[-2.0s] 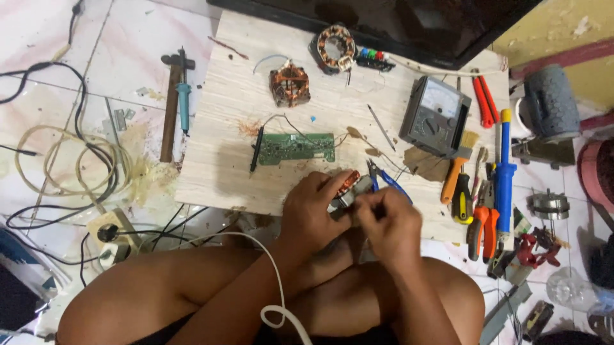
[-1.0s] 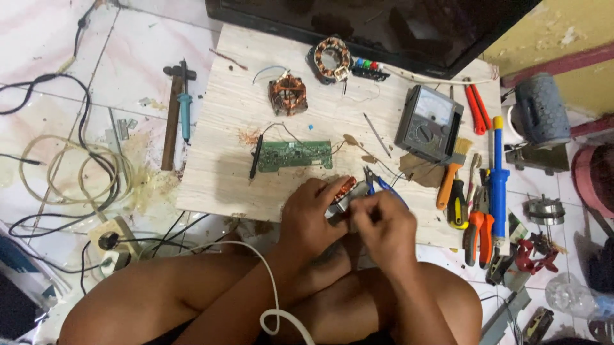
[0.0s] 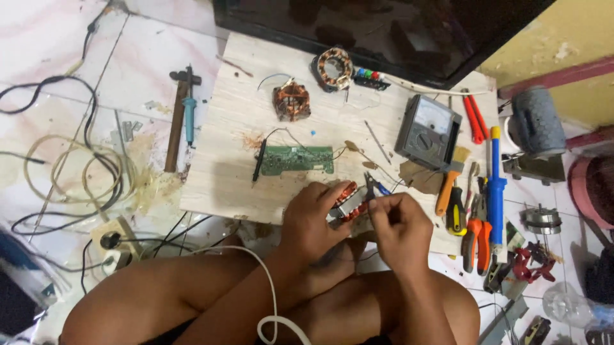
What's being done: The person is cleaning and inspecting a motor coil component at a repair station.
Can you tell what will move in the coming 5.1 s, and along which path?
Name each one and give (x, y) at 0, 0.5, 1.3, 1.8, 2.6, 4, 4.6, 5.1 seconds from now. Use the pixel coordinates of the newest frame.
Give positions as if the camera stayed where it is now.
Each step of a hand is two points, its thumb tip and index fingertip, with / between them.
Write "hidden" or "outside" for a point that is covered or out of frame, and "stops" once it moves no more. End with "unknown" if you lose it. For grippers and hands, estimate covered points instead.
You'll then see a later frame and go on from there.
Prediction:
right hand: (374, 203)/(376, 210) (358, 213)/(364, 220) (358, 215)/(362, 220) (363, 215)/(369, 221) (359, 215)/(364, 222) (360, 214)/(366, 219) stops

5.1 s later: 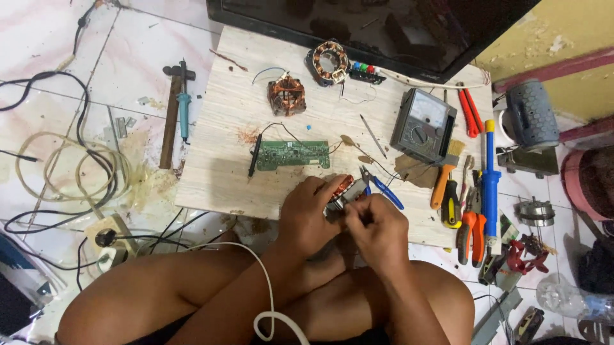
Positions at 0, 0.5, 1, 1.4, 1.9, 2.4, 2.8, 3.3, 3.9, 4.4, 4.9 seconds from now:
right hand: (352, 206)/(357, 210) (351, 206)/(356, 211) (354, 204)/(358, 208) (347, 205)/(354, 210) (356, 198)/(360, 202) (352, 203)/(358, 210) (368, 192)/(371, 197) (349, 209)/(356, 212) (357, 213)/(359, 212) (366, 202)/(371, 206) (361, 205)/(367, 209)

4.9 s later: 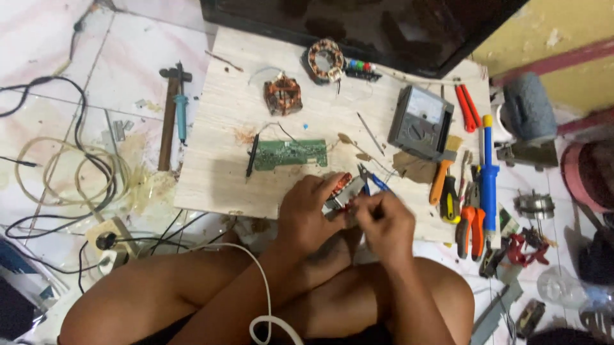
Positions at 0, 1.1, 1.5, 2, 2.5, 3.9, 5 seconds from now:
right hand: (359, 204)/(365, 207) (369, 193)/(377, 199) (370, 196)/(375, 203) (363, 201)/(369, 206) (366, 198)/(372, 204) (359, 193)/(364, 197) (361, 198)/(365, 202)

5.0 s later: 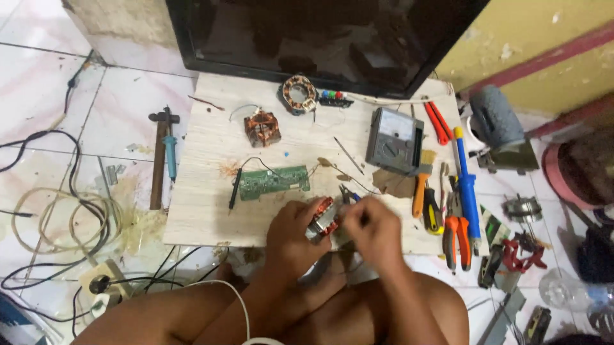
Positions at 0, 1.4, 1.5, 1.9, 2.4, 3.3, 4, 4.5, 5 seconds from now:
right hand: (344, 216)/(348, 220) (337, 229)/(343, 233) (340, 225)/(346, 228) (332, 228)/(336, 231) (325, 238)/(328, 239) (323, 232)/(330, 237) (320, 232)/(325, 236) (340, 218)/(345, 222) (344, 219)/(346, 221)

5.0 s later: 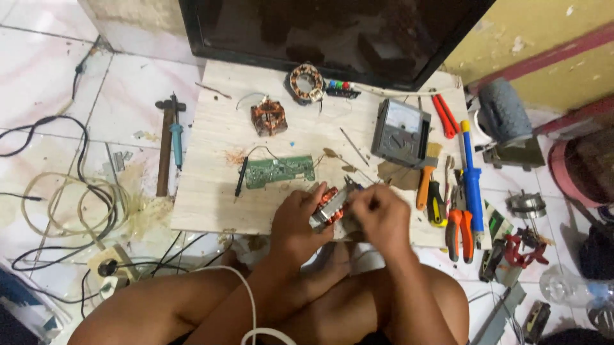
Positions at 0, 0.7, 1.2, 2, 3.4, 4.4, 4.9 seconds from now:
motor stator with copper coils and silver core: (330, 207) (332, 204) (333, 204) (330, 203) (331, 205) (341, 200) (330, 196)
left hand: (327, 229)/(324, 182) (330, 227)/(326, 180) (332, 228)/(327, 183) (331, 225)/(327, 180) (328, 228)/(324, 182) (345, 217)/(337, 187) (329, 218)/(323, 190)
right hand: (349, 204)/(351, 206) (347, 211)/(353, 215) (357, 204)/(363, 208) (349, 201)/(354, 204) (342, 215)/(345, 215) (377, 182)/(379, 183) (367, 189)/(369, 190)

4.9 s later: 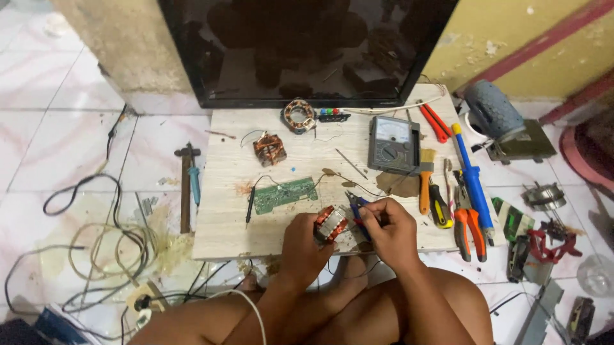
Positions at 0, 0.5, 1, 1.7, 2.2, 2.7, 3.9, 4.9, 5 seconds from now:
right hand: (363, 213)/(366, 214) (340, 225)/(341, 222) (334, 232)/(338, 228) (333, 228)/(338, 228) (332, 227)/(336, 227) (338, 224)/(341, 223) (337, 221)/(341, 220) (336, 227)/(340, 227) (338, 221)/(342, 221)

